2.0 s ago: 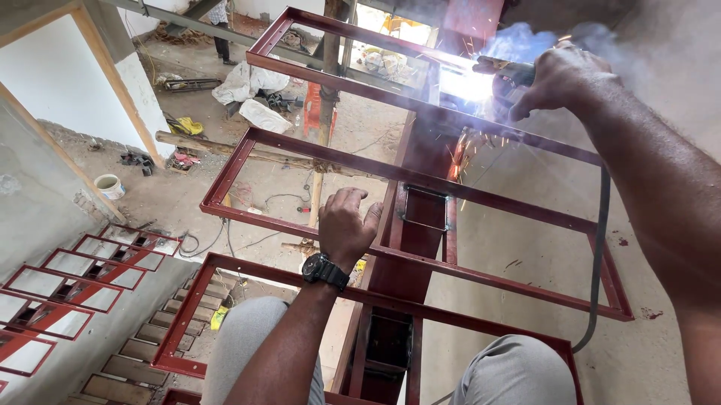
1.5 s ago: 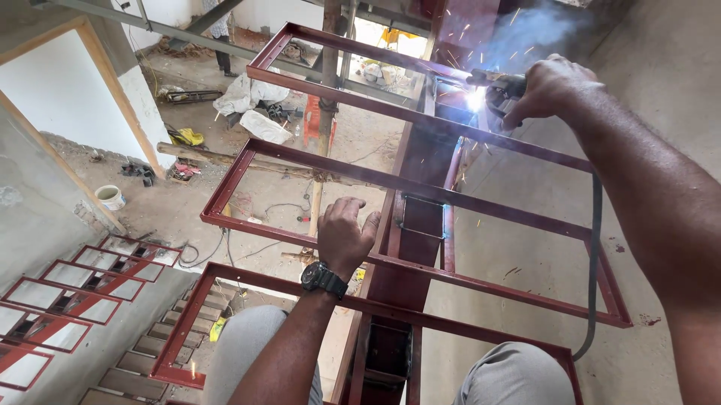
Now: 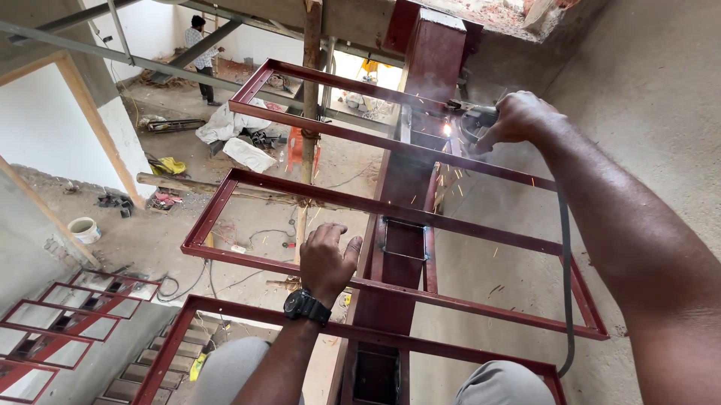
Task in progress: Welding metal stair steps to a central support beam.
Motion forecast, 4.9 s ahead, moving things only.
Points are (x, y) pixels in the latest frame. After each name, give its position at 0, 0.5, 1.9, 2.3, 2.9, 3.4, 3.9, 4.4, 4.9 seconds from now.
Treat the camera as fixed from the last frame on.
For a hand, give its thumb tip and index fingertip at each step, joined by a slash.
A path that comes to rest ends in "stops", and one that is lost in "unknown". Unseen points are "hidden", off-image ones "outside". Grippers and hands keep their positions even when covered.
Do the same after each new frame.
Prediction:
right hand: (481, 155)/(500, 133) (484, 154)/(504, 136) (479, 164)/(502, 135) (485, 165)/(502, 131) (479, 168)/(497, 133) (478, 169)/(498, 131) (479, 169)/(497, 136) (474, 168)/(494, 129) (482, 169)/(497, 133)

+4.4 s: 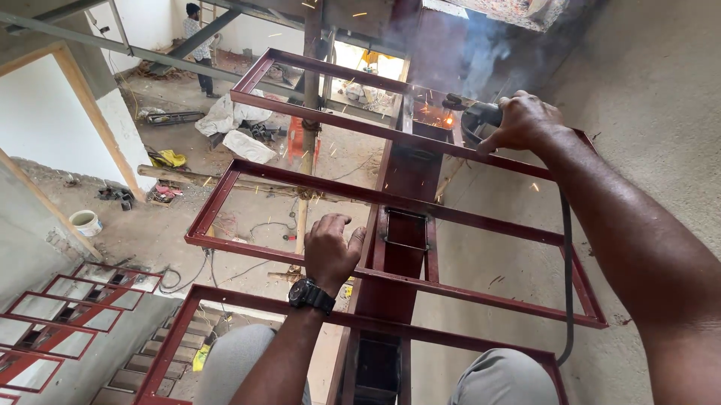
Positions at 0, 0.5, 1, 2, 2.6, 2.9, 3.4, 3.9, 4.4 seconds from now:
right hand: (479, 159)/(499, 118) (487, 159)/(502, 122) (482, 161)/(499, 129) (479, 161)/(501, 123) (485, 163)/(503, 130) (481, 163)/(506, 134) stops

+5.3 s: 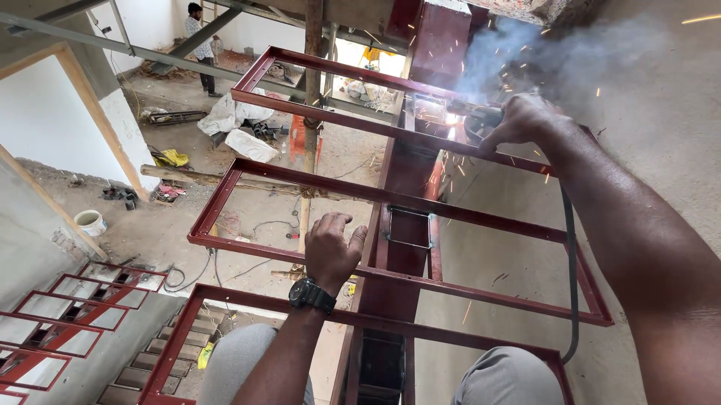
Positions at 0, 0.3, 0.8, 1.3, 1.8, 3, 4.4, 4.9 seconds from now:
black welding electrode holder with cable: (482, 115) (482, 114) (483, 116) (481, 114) (478, 115) hidden (599, 225) (489, 238)
left hand: (364, 229)/(350, 219) (363, 229)/(349, 219) (361, 229)/(349, 219) (361, 228)/(348, 219) (361, 229)/(348, 220) (361, 232)/(341, 221) outside unknown

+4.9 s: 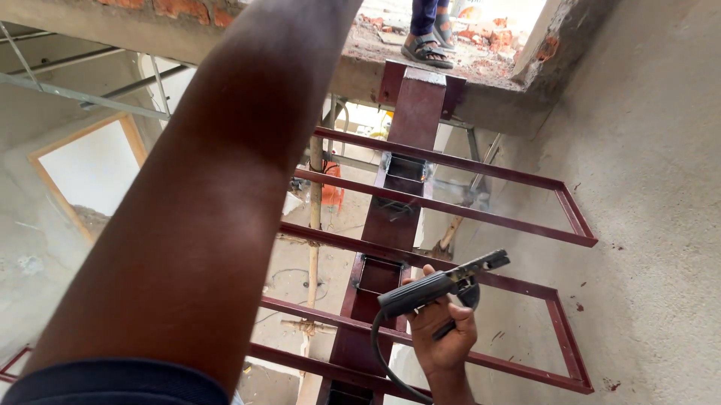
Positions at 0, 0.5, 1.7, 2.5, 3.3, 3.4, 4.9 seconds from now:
black welding electrode holder with cable: (437, 287) (429, 294) (388, 302) (396, 307) (447, 295) (448, 291) (450, 280)
long welding rod: hidden hidden (271, 238) (300, 216) (413, 162) (414, 163) (426, 186)
right hand: (455, 305)/(427, 269) (451, 307)/(417, 279) (373, 323)/(372, 319) (401, 332)/(388, 320) (449, 299)/(431, 295) stops

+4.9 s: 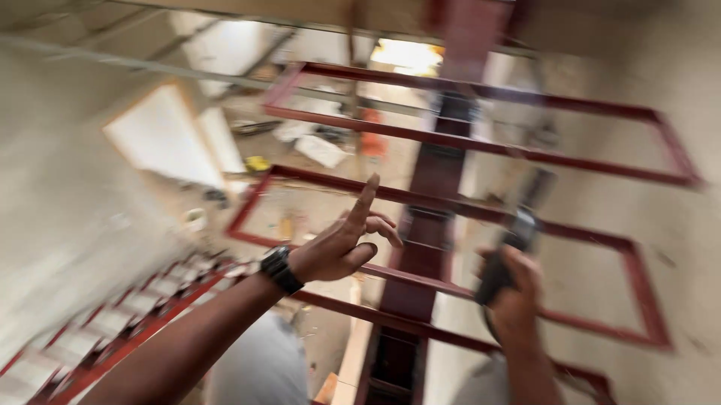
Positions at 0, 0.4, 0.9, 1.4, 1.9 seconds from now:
black welding electrode holder with cable: (514, 239) (437, 203) (481, 200) (464, 199) (481, 212)
long welding rod: (484, 133) (396, 138) (455, 110) (430, 111) (434, 115)
left hand: (381, 243)/(413, 212) outside outside outside outside
right hand: (516, 257)/(495, 255) (546, 260)/(548, 253) (545, 250)/(567, 243) (447, 224)/(492, 216) (462, 240)/(501, 220)

